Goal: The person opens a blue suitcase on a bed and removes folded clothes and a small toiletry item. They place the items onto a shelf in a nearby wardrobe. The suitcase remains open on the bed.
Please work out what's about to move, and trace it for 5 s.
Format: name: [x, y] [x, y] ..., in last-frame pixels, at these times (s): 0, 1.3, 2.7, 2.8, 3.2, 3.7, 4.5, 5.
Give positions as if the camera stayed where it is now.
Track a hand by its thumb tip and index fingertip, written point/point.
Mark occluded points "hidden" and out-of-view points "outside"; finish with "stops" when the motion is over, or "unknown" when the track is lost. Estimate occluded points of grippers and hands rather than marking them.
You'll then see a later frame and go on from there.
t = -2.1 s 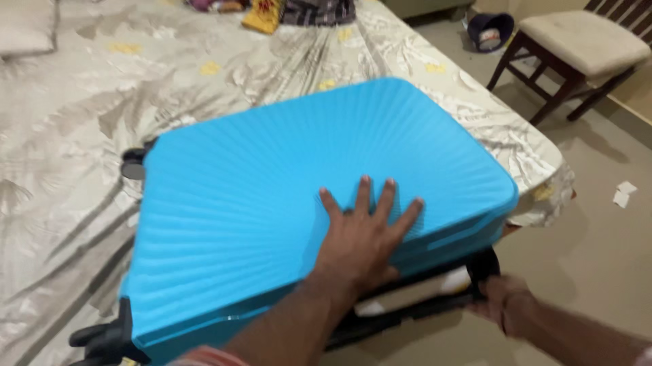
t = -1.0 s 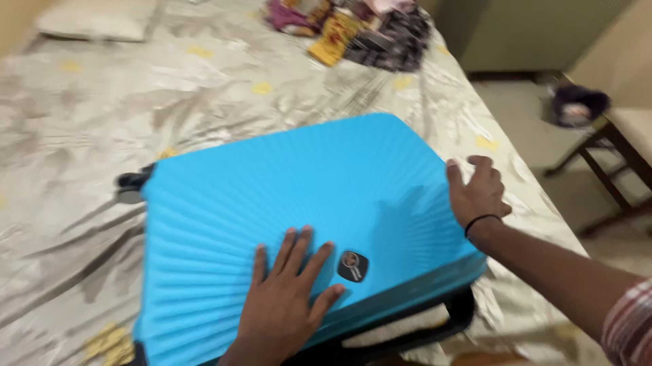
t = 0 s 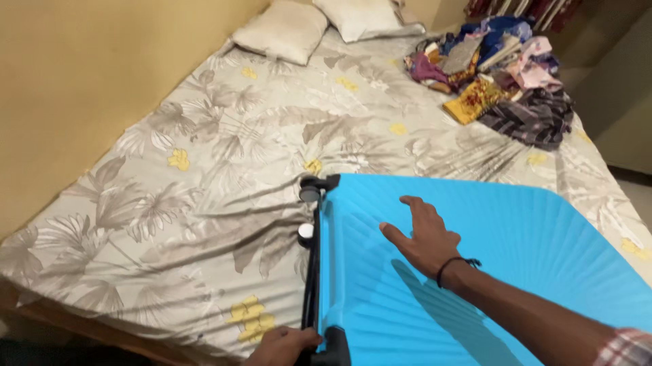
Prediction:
blue hard-shell suitcase: [474, 274] [421, 197] [438, 205] [438, 207] [435, 216] [431, 203] [442, 239] [461, 284]
left hand: [314, 338]/[314, 345] [303, 203]/[296, 198] [351, 188]/[354, 190] [356, 188]/[358, 191] [367, 192]/[366, 193] [350, 173]/[353, 174] [345, 190]/[348, 179] [387, 233]/[383, 211]
right hand: [385, 233]/[404, 206] [330, 171]/[336, 147] [344, 196]/[347, 176] [352, 192]/[362, 173] [359, 204]/[378, 181] [353, 209]/[372, 184] [393, 262]/[412, 238] [465, 319]/[490, 296]

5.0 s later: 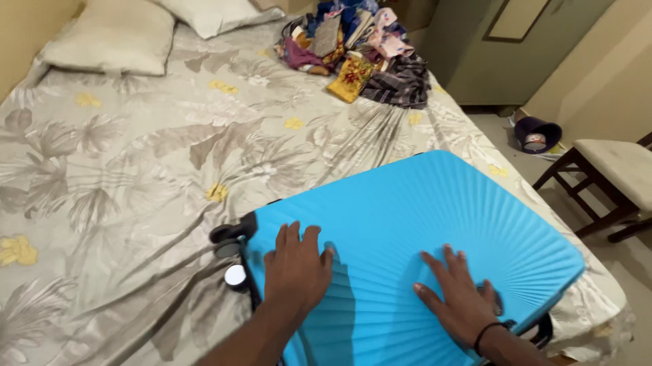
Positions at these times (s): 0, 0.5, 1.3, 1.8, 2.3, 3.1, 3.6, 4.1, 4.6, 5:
blue hard-shell suitcase: [407, 264] [384, 258] [393, 224] [359, 180] [341, 199] [345, 213] [354, 223] [349, 205] [349, 198] [343, 199]
left hand: [329, 252]/[315, 229] [328, 324]/[261, 326] [301, 178]/[265, 223] [254, 153]/[215, 161] [301, 228]/[272, 224] [268, 344]/[258, 349] [267, 350]/[255, 344] [235, 315]/[232, 315] [236, 307]/[229, 299] [264, 261]/[251, 239]
right hand: [419, 290]/[427, 258] [501, 281]/[503, 294] [508, 137]/[490, 159] [429, 56]/[435, 57] [435, 138]/[433, 141] [468, 279]/[464, 299] [464, 310]/[453, 320] [443, 303]/[431, 312] [439, 305]/[433, 310] [446, 270]/[442, 268]

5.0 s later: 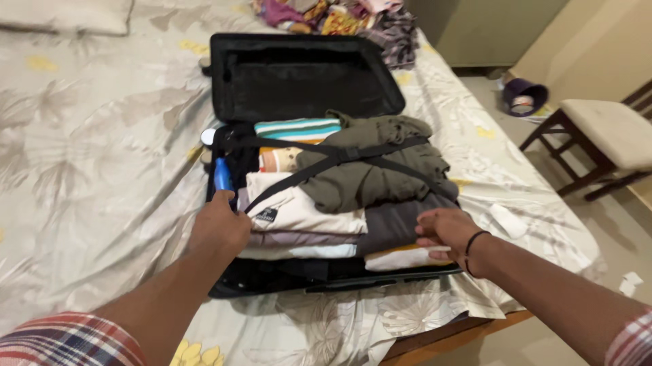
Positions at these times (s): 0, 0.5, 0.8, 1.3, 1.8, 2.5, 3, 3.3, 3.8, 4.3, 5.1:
black buckled cross strap: [347, 155] [353, 153] [358, 145] [358, 151] [357, 148] [362, 155] [367, 160] [369, 158] [368, 158] [362, 152] [362, 150]
left hand: [241, 215]/[228, 194] [286, 187]/[283, 172] [326, 166]/[323, 154] [348, 156]/[334, 141] [353, 170]/[339, 150] [363, 163]/[333, 156] [361, 161]/[347, 169] [359, 166]/[350, 167] [358, 156]/[347, 162] [352, 146]/[334, 153] [347, 153]/[336, 161]
right hand: [421, 221]/[419, 221] [422, 180]/[420, 177] [417, 164]/[414, 162] [407, 142]/[401, 141] [385, 145]/[384, 137] [381, 158]/[379, 140] [379, 157]/[372, 133] [382, 164]/[373, 147] [375, 156]/[374, 153] [373, 156]/[371, 147] [373, 153]/[367, 142]

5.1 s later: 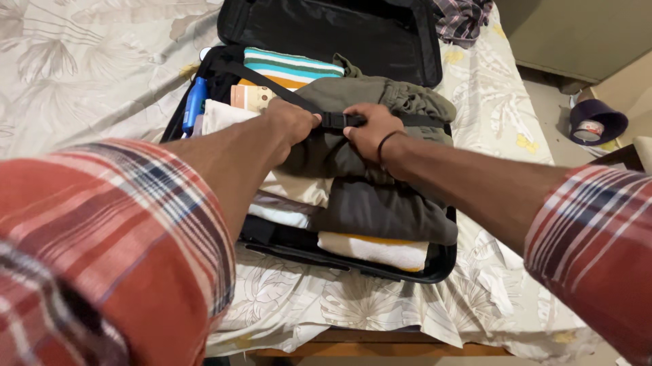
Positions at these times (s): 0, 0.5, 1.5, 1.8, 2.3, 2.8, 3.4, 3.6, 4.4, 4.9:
black buckled cross strap: [333, 120] [337, 125] [337, 130] [299, 115] [497, 153] [471, 258] [471, 258] [471, 258] hidden hidden
left hand: [319, 120]/[306, 126] [327, 126]/[318, 132] [314, 142]/[311, 135] [302, 126]/[296, 128] [189, 119]/[178, 117] [216, 124]/[203, 109] [299, 130]/[285, 107] [295, 149]/[280, 126] [186, 280]/[163, 248] [224, 201]/[220, 187]
right hand: [346, 127]/[345, 112] [344, 126]/[348, 126] [347, 129]/[359, 136] [399, 122]/[401, 140] [479, 164]/[480, 161] [497, 231]/[500, 236] [476, 182]/[462, 183] [451, 189]/[439, 190] [421, 266]/[408, 263] [390, 193]/[380, 195]

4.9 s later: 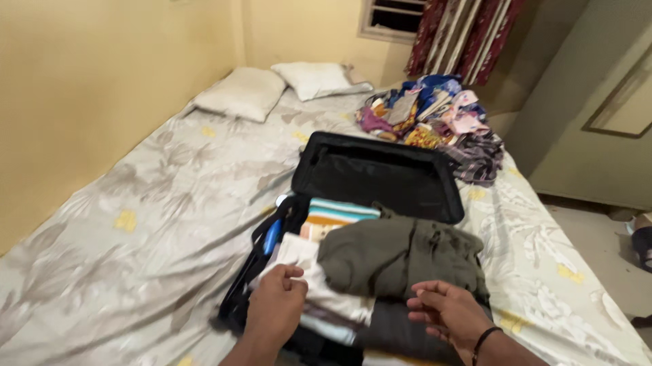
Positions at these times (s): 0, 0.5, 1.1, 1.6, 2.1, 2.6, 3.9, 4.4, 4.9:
folded olive green trousers: [399, 259] [403, 259] [410, 265] [416, 261] [429, 262] [410, 231] [381, 273] [405, 289] [419, 264]
left hand: [303, 286]/[299, 277] [358, 251]/[334, 235] [389, 256]/[351, 251] [399, 252]/[375, 237] [413, 242]/[399, 224] [392, 212]/[390, 200] [323, 274]/[320, 242] [346, 291]/[342, 261] [384, 238]/[371, 236]
right hand: [425, 293]/[418, 296] [464, 260]/[487, 266] [442, 261]/[461, 260] [443, 277]/[466, 267] [455, 286]/[472, 275] [463, 246]/[479, 260] [453, 257]/[431, 259] [472, 273]/[448, 274] [470, 245]/[452, 251]

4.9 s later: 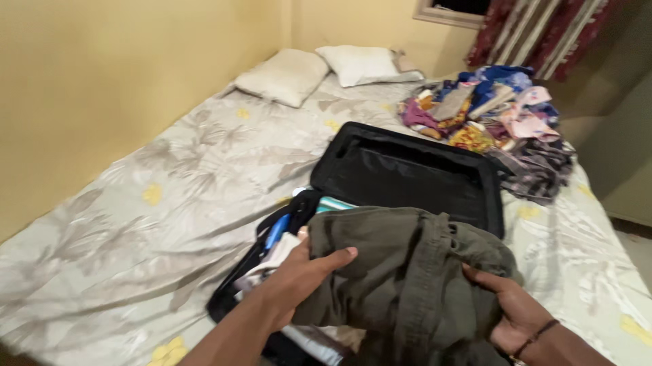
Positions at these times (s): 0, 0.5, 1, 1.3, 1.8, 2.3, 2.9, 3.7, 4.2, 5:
folded olive green trousers: [402, 280] [425, 289] [424, 287] [406, 287] [406, 287] hidden hidden hidden hidden hidden
left hand: [351, 248]/[344, 241] [376, 256]/[366, 252] [351, 248]/[328, 220] [293, 255]/[279, 229] outside unknown
right hand: [470, 264]/[449, 267] [484, 281]/[471, 293] [498, 271]/[564, 279] [414, 249]/[454, 222] [71, 323]/[98, 254] outside unknown

